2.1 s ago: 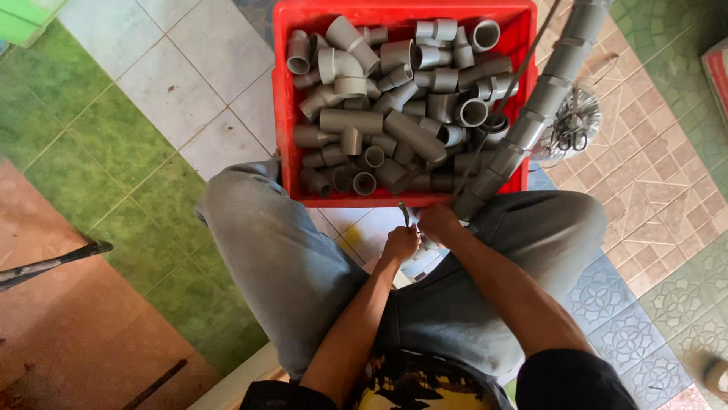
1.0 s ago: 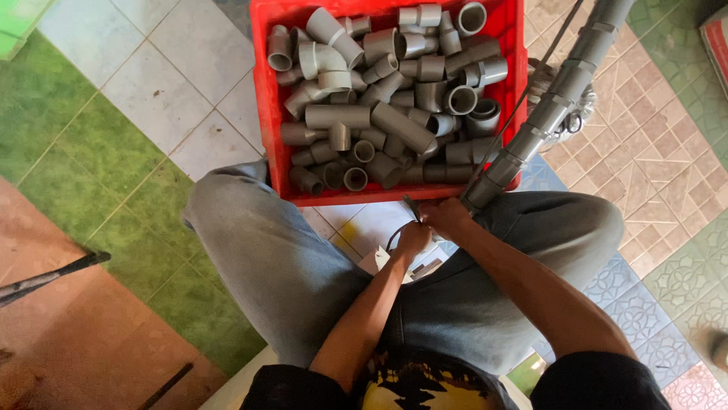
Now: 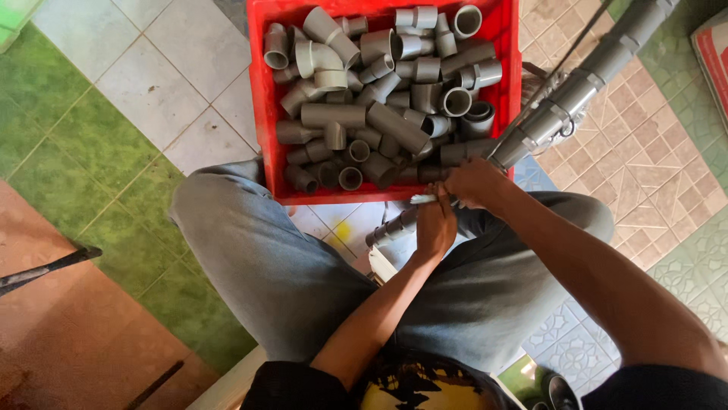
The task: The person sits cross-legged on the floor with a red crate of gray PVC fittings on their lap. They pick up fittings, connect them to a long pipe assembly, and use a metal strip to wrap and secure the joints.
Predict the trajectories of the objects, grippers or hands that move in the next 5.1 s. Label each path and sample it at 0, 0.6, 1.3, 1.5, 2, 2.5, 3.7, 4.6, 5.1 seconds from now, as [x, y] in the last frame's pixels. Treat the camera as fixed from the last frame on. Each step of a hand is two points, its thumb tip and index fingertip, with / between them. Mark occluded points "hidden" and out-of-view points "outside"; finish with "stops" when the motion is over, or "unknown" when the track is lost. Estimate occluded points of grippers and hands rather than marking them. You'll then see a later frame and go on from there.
long chain of gray PVC fittings: [544, 123] [521, 139] [501, 126] [490, 127] [442, 160] [445, 165] [475, 165] [448, 171] [442, 164]
thin silvery gray strip: [535, 100] [526, 116] [520, 98] [515, 102] [381, 169] [373, 160] [409, 105] [381, 163] [377, 160]
left hand: [445, 191]/[440, 182] [431, 192]/[429, 175] [424, 163]/[413, 151] [417, 153]/[407, 140] [384, 158]/[373, 146] [378, 151]/[374, 140] [361, 115]/[387, 116] [383, 171]/[376, 176] [379, 173]/[377, 168]
right hand: [461, 204]/[461, 193] [443, 199]/[446, 188] [432, 177]/[421, 160] [424, 168]/[415, 150] [394, 169]/[382, 154] [381, 176]/[377, 142] [417, 116]/[423, 141] [389, 198]/[391, 173] [385, 193]/[396, 175]

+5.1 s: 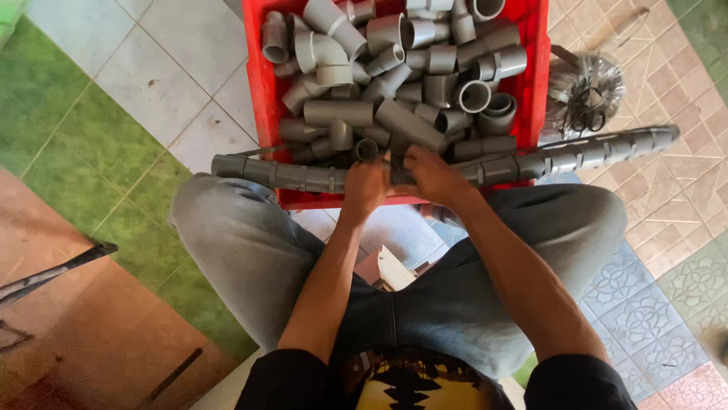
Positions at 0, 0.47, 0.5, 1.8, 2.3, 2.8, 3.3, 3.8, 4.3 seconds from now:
long chain of gray PVC fittings: [455, 174] [473, 170] [473, 170] [473, 170] [457, 175] [424, 179] [421, 178] [411, 177] [411, 177]
thin silvery gray strip: [387, 159] [394, 139] [393, 138] [396, 138] [389, 158] [364, 163] [323, 132] [344, 126] [413, 158]
left hand: [389, 173]/[387, 167] [365, 131]/[367, 136] [363, 130]/[364, 131] [353, 114]/[375, 121] [362, 129]/[379, 144] [341, 120]/[364, 139] [321, 123]/[341, 140] [349, 123]/[366, 142] [419, 151]/[422, 160]
right hand: [394, 194]/[407, 174] [408, 147]/[415, 151] [406, 149]/[413, 153] [403, 145]/[412, 152] [387, 195]/[406, 165] [362, 195]/[371, 177] [351, 186]/[364, 169] [412, 192]/[419, 194] [422, 159]/[419, 156]

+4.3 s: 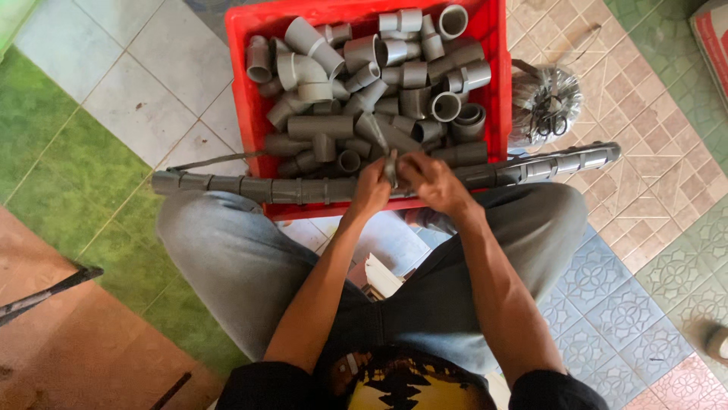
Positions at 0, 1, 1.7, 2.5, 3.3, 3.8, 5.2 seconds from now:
thin silvery gray strip: [391, 167] [512, 118] [493, 89] [540, 101] [507, 147] [504, 149] [483, 154]
gray threaded PVC adapter: [469, 77] [469, 77] [471, 78] [381, 98] [391, 142] [391, 136] [378, 135]
left hand: [396, 161]/[400, 170] [464, 106]/[463, 109] [463, 81]/[464, 67] [380, 119]/[382, 79] [388, 168]/[386, 119] [372, 155]/[366, 138] [349, 116]/[359, 108]
right hand: [399, 168]/[397, 165] [466, 89]/[463, 100] [474, 100]/[470, 107] [447, 98]/[449, 95] [386, 166]/[401, 135] [390, 157]/[402, 129] [370, 153]/[385, 130]

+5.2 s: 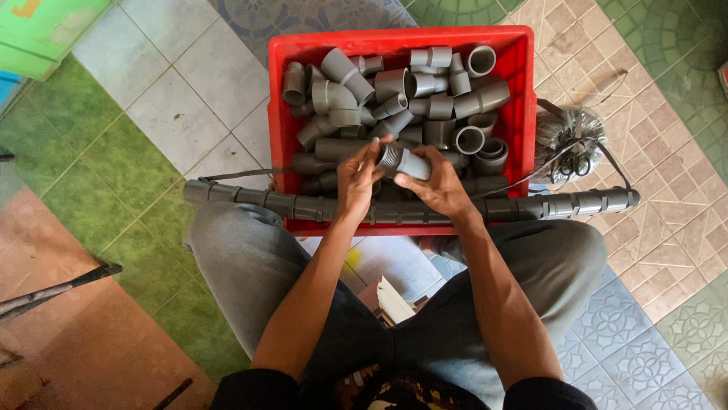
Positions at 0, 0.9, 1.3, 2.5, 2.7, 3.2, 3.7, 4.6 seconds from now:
long chain of gray PVC fittings: [412, 213] [412, 213] [412, 213] [412, 215] [417, 216] [404, 217] [391, 213] [402, 212]
thin silvery gray strip: [506, 188] [370, 147] [412, 127] [511, 160] [511, 164] [521, 169] [588, 138] [569, 140]
gray threaded PVC adapter: [405, 162] [436, 173] [477, 154] [612, 164] [612, 164] [612, 164] [612, 164] hidden
left hand: [378, 142]/[388, 134] [307, 109]/[356, 114] [396, 126]/[414, 135] [438, 141]/[457, 168] [444, 143]/[465, 170] [456, 142]/[477, 166] [588, 153]/[590, 181] [599, 215]/[568, 193]
right hand: [395, 178]/[410, 157] [423, 202]/[444, 170] [458, 176]/[486, 156] [599, 198]/[586, 193] [604, 181]/[600, 195] [613, 181]/[599, 190] [612, 192]/[593, 194] [618, 198]/[600, 193]

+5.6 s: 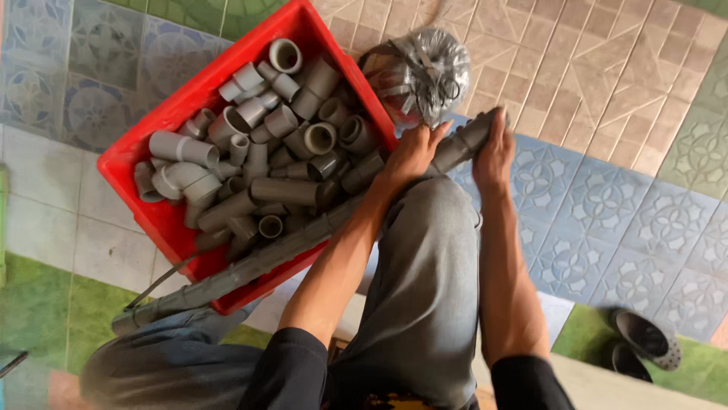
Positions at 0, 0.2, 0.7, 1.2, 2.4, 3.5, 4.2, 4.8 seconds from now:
long chain of gray PVC fittings: [318, 230] [319, 232] [317, 235] [309, 241] [344, 218] [352, 214] stops
thin silvery gray strip: [398, 97] [398, 94] [397, 92] [395, 106] [208, 183] [240, 188] [181, 187] [149, 234]
gray threaded PVC adapter: hidden hidden hidden hidden [340, 167] [354, 148] [314, 148] [294, 187]
left hand: [462, 128]/[436, 137] [464, 165]/[430, 152] [444, 131]/[424, 139] [441, 182]/[416, 158] outside/[146, 208] [117, 185]/[178, 218] outside/[59, 246] outside/[5, 299]
right hand: [504, 112]/[478, 121] [506, 99]/[493, 112] [459, 132]/[474, 116] [467, 124]/[494, 123] [465, 149]/[467, 124] [465, 99]/[463, 111] [454, 119]/[450, 111] [441, 117]/[435, 127]

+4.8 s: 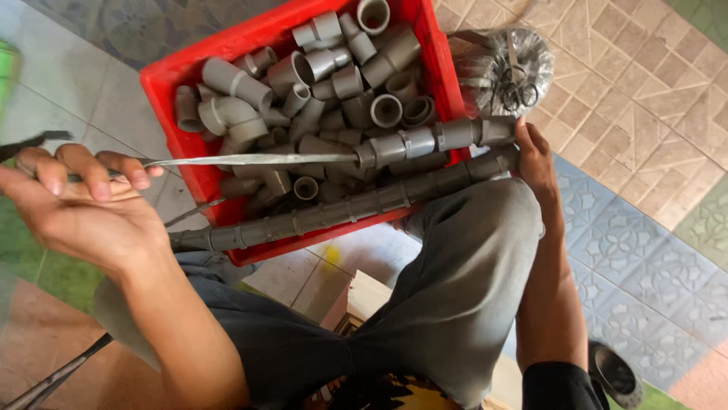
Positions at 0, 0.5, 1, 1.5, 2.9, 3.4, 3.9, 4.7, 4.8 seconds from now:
thin silvery gray strip: [222, 161] [227, 163] [242, 168] [266, 191] [249, 216] [256, 195] [267, 190] [249, 188] [262, 183]
gray threaded PVC adapter: [382, 151] [371, 153] [390, 145] [383, 151] [364, 169] stops
left hand: outside/[66, 190] [28, 178]/[107, 192] [67, 178]/[129, 195] [160, 163]/[208, 199] [172, 178]/[219, 189] [190, 180]/[199, 184] [224, 205]/[210, 206] [142, 181]/[164, 184] [126, 190]/[149, 190]
right hand: [521, 121]/[506, 129] [508, 153]/[518, 150] [508, 136]/[530, 133] [507, 134]/[523, 146] [262, 229]/[269, 207] [252, 207]/[265, 221] [263, 201]/[266, 215] [255, 198]/[262, 200] [254, 209]/[275, 196]

